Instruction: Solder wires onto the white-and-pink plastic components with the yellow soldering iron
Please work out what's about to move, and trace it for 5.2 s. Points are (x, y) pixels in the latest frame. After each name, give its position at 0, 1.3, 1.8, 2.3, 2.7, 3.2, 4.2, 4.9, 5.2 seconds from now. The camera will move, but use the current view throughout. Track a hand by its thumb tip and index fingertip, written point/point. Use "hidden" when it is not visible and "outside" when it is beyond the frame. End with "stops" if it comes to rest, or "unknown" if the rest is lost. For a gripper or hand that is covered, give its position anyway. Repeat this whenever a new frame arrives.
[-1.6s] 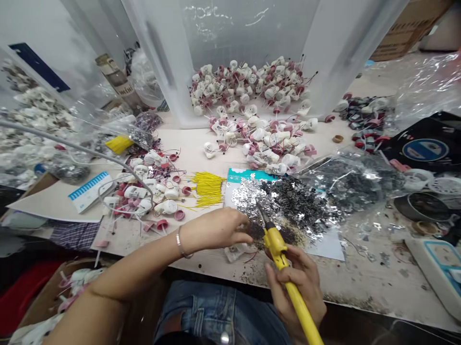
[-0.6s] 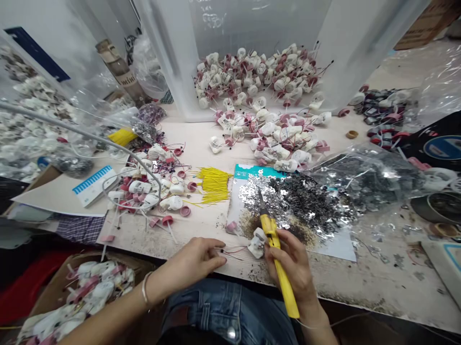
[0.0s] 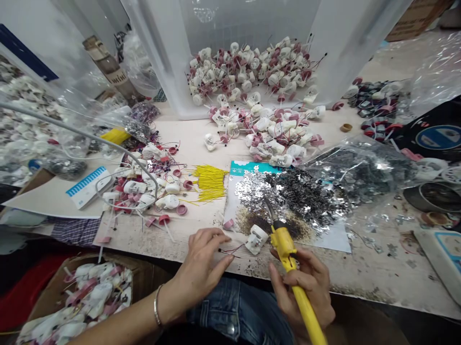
yellow soldering iron: (294, 275) hidden hidden (307, 281) (285, 261) (278, 262) (302, 276) (297, 268) (284, 263)
white-and-pink plastic component: (255, 240) (256, 237) (256, 236) (255, 239) (256, 244) (251, 246) (253, 243) (253, 242) (255, 250)
left hand: (226, 254)/(231, 248) (246, 246)/(248, 252) (248, 246)/(249, 253) (252, 260)/(252, 240) (247, 231)/(248, 232) (251, 229)/(251, 232) (249, 215)/(247, 221) (250, 215)/(249, 222) (233, 208)/(230, 213)

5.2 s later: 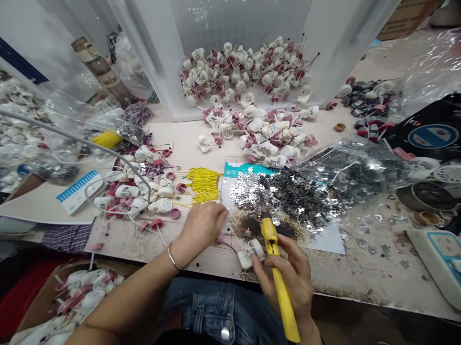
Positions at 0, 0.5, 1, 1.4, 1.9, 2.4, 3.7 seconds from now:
yellow soldering iron: (277, 267) (307, 260) (316, 260) (310, 276) (297, 287) (292, 290) (274, 273)
short yellow wire: hidden hidden hidden hidden (247, 222) (248, 223) (237, 219)
left hand: (227, 211)/(225, 216) (211, 192)/(213, 197) (281, 208)/(273, 216) (250, 223)/(244, 227) (244, 224)/(243, 228) (243, 223)/(243, 228) (240, 222)/(247, 218)
right hand: (258, 255)/(262, 261) (289, 240)/(291, 245) (297, 237)/(300, 246) (296, 267)/(310, 267) (296, 296)/(295, 278) (295, 296)/(286, 277) (258, 258)/(260, 265)

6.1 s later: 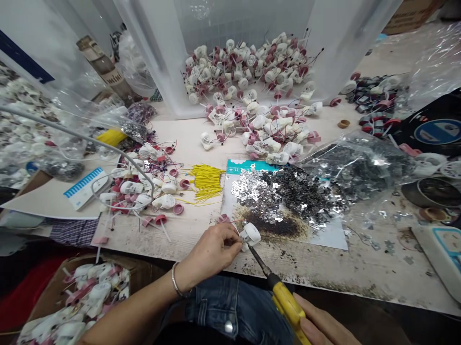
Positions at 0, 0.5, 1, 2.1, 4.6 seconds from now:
yellow soldering iron: hidden hidden (298, 278) (266, 256) (264, 237)
white-and-pink plastic component: (207, 141) (207, 141) (207, 141) (207, 141) (251, 237)
left hand: (240, 243)/(243, 252) (240, 243)/(240, 255) (238, 244)/(237, 254) (157, 271)/(163, 257) outside/(96, 338)

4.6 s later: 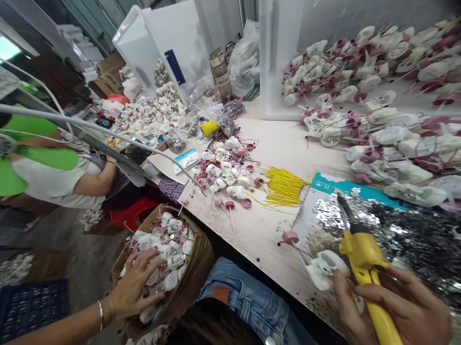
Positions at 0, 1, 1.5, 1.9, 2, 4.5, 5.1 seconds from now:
yellow soldering iron: (370, 283) (348, 283) (384, 308) (411, 326) (401, 324) hidden (376, 315)
white-and-pink plastic component: (326, 269) (323, 261) (333, 268) (351, 267) (348, 266) (352, 272) (331, 270)
left hand: (159, 289)/(166, 262) (287, 253)/(310, 331) (309, 283)/(307, 274) (326, 275)/(322, 281) (332, 275)/(324, 279) (343, 282)/(339, 271) (318, 245)/(320, 251)
right hand: (336, 263)/(353, 290) (344, 278)/(334, 267) (349, 280)/(357, 287) (354, 287)/(378, 302) (354, 291)/(383, 315) unknown

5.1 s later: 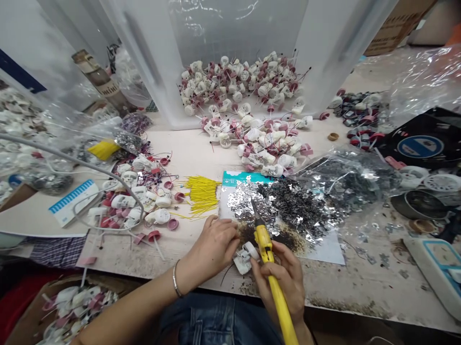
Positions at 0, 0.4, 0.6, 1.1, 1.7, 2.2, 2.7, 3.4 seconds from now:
yellow soldering iron: (272, 276) (277, 278) (282, 283) (289, 291) (291, 288) (284, 274) (283, 222) (276, 261)
white-and-pink plastic component: (246, 257) (245, 255) (246, 257) (241, 257) (240, 258) (248, 268) stops
left hand: (236, 239)/(239, 242) (237, 229)/(239, 232) (235, 232)/(239, 233) (232, 232)/(233, 237) (231, 229)/(229, 240) (240, 242)/(239, 247) (218, 221)/(218, 225) (227, 229)/(231, 230)
right hand: (255, 263)/(259, 274) (265, 267)/(266, 278) (273, 276)/(274, 270) (288, 294)/(280, 277) (283, 288)/(280, 273) (267, 255)/(269, 263) (282, 225)/(269, 215) (266, 253)/(260, 253)

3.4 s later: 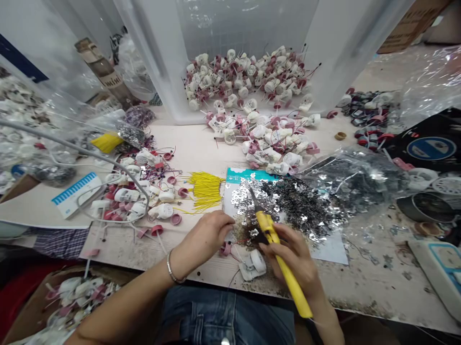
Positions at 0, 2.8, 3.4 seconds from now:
yellow soldering iron: (280, 259) hidden (275, 284)
short yellow wire: (236, 223) (247, 232) (250, 243)
left hand: (231, 226)/(235, 227) (243, 239)/(244, 242) (250, 249)/(259, 244)

